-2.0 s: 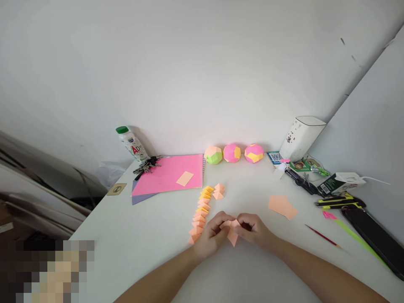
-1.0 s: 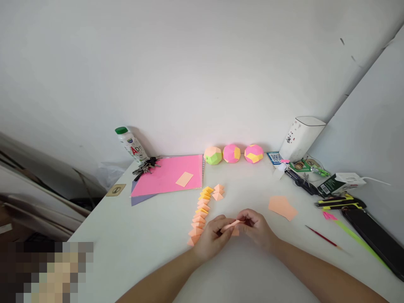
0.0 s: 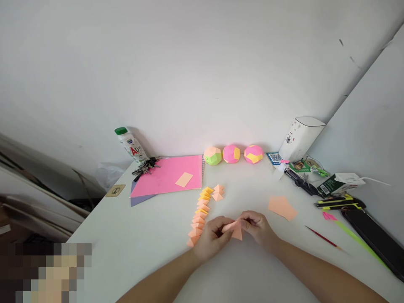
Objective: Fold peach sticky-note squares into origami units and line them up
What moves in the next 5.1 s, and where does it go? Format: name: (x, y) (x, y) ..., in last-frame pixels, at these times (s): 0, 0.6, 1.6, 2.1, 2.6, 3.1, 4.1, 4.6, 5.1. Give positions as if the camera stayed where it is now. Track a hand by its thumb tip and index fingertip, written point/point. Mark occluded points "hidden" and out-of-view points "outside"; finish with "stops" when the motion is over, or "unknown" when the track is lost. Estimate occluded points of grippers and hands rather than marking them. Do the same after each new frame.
left hand: (234, 229)/(236, 228) (233, 225)/(232, 218) (233, 225)/(233, 223) (234, 225)/(232, 228) (233, 225)/(227, 229) (227, 220)/(224, 223) (230, 225)/(227, 228) (228, 218)/(223, 224) (225, 215)/(222, 217)
right hand: (239, 219)/(240, 226) (236, 223)/(233, 223) (236, 226)/(232, 227) (236, 226)/(234, 229) (236, 226)/(234, 229) (237, 224)/(235, 229) (236, 228)/(239, 234) (238, 224)/(243, 229) (240, 219)/(241, 222)

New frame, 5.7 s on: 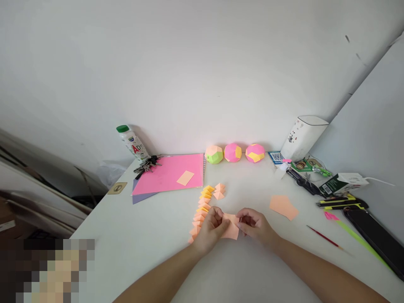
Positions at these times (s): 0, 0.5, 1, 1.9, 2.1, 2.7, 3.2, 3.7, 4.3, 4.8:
left hand: (230, 218)/(221, 218) (235, 226)/(233, 215) (234, 227)/(234, 218) (234, 225)/(234, 218) (233, 224)/(232, 218) (233, 224)/(233, 225) (235, 224)/(233, 228) (234, 222)/(231, 226) (233, 224)/(232, 226) (233, 222)/(235, 227)
right hand: (238, 223)/(237, 220) (237, 224)/(233, 225) (236, 224)/(234, 225) (236, 224)/(233, 225) (237, 224)/(232, 226) (236, 225)/(232, 228) (235, 224)/(233, 228) (235, 224)/(235, 232) (235, 224)/(235, 227) (235, 224)/(238, 231)

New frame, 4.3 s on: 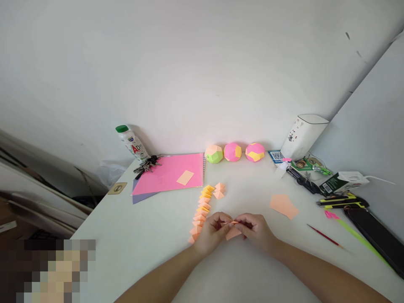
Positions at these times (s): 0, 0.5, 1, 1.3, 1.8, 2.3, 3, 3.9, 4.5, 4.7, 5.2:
left hand: (233, 223)/(232, 226) (233, 222)/(235, 226) (233, 224)/(235, 229) (233, 224)/(236, 228) (235, 224)/(223, 233) (230, 220)/(224, 225) (232, 222)/(227, 228) (231, 219)/(227, 210) (230, 220)/(228, 205) (229, 218)/(230, 209) (233, 224)/(233, 216)
right hand: (235, 223)/(235, 227) (235, 223)/(238, 230) (236, 224)/(240, 230) (237, 225)/(236, 228) (237, 227)/(242, 232) (237, 227)/(243, 232) (237, 228)/(244, 233) (237, 220)/(238, 226) (239, 219)/(236, 216) (240, 219)/(236, 216) (237, 223)/(233, 222)

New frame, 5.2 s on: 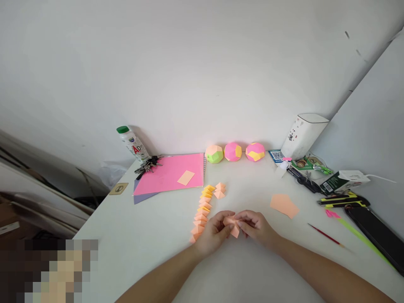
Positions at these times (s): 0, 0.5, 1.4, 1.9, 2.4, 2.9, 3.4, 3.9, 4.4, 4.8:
left hand: (234, 223)/(234, 216) (235, 224)/(235, 217) (237, 225)/(236, 217) (235, 222)/(233, 226) (236, 224)/(234, 229) (236, 224)/(236, 229) (235, 224)/(237, 229) (235, 226)/(234, 231) (236, 227)/(228, 231) (236, 224)/(228, 229)
right hand: (238, 222)/(234, 221) (238, 223)/(234, 221) (238, 222)/(234, 222) (236, 224)/(233, 227) (237, 224)/(235, 228) (236, 225)/(236, 228) (237, 224)/(238, 229) (237, 226)/(237, 230) (237, 227)/(240, 233) (238, 227)/(243, 232)

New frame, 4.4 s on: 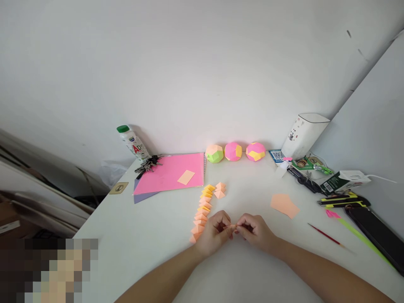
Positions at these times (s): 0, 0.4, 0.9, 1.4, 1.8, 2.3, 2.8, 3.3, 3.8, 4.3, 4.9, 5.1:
partly folded peach origami paper: (234, 227) (236, 229) (239, 219) (233, 221) (232, 221) (233, 220) (231, 223) (233, 226) (232, 224) (234, 223) stops
left hand: (236, 226)/(228, 231) (236, 224)/(228, 229) (230, 218)/(227, 230) (229, 216)/(228, 229) (230, 216)/(228, 229) (230, 215)/(226, 230) (230, 217)/(230, 222) (232, 218)/(232, 230) (233, 219)/(234, 231) (234, 219)/(239, 230) (235, 222)/(238, 235) (237, 224)/(241, 229)
right hand: (237, 227)/(240, 232) (238, 227)/(243, 232) (246, 221)/(246, 227) (238, 233)/(235, 226) (241, 226)/(236, 225) (236, 233)/(236, 228) (238, 232)/(231, 230) (242, 229)/(234, 232) (240, 233)/(231, 236) (238, 222)/(237, 226) (236, 223)/(236, 225) (237, 220)/(238, 225)

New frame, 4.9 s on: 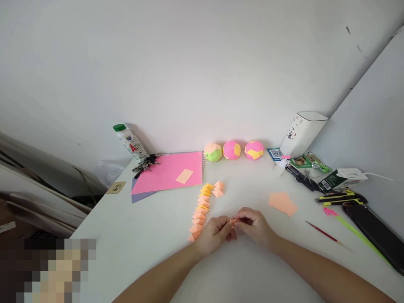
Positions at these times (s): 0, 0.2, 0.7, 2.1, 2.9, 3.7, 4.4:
left hand: (233, 220)/(237, 233) (235, 222)/(240, 227) (236, 222)/(235, 230) (235, 219)/(227, 230) (235, 224)/(234, 231) (235, 223)/(228, 231) (232, 221)/(223, 228)
right hand: (234, 221)/(234, 223) (235, 218)/(237, 224) (236, 218)/(238, 223) (238, 220)/(238, 223) (235, 228)/(238, 234) (234, 226)/(239, 229) (237, 223)/(242, 227)

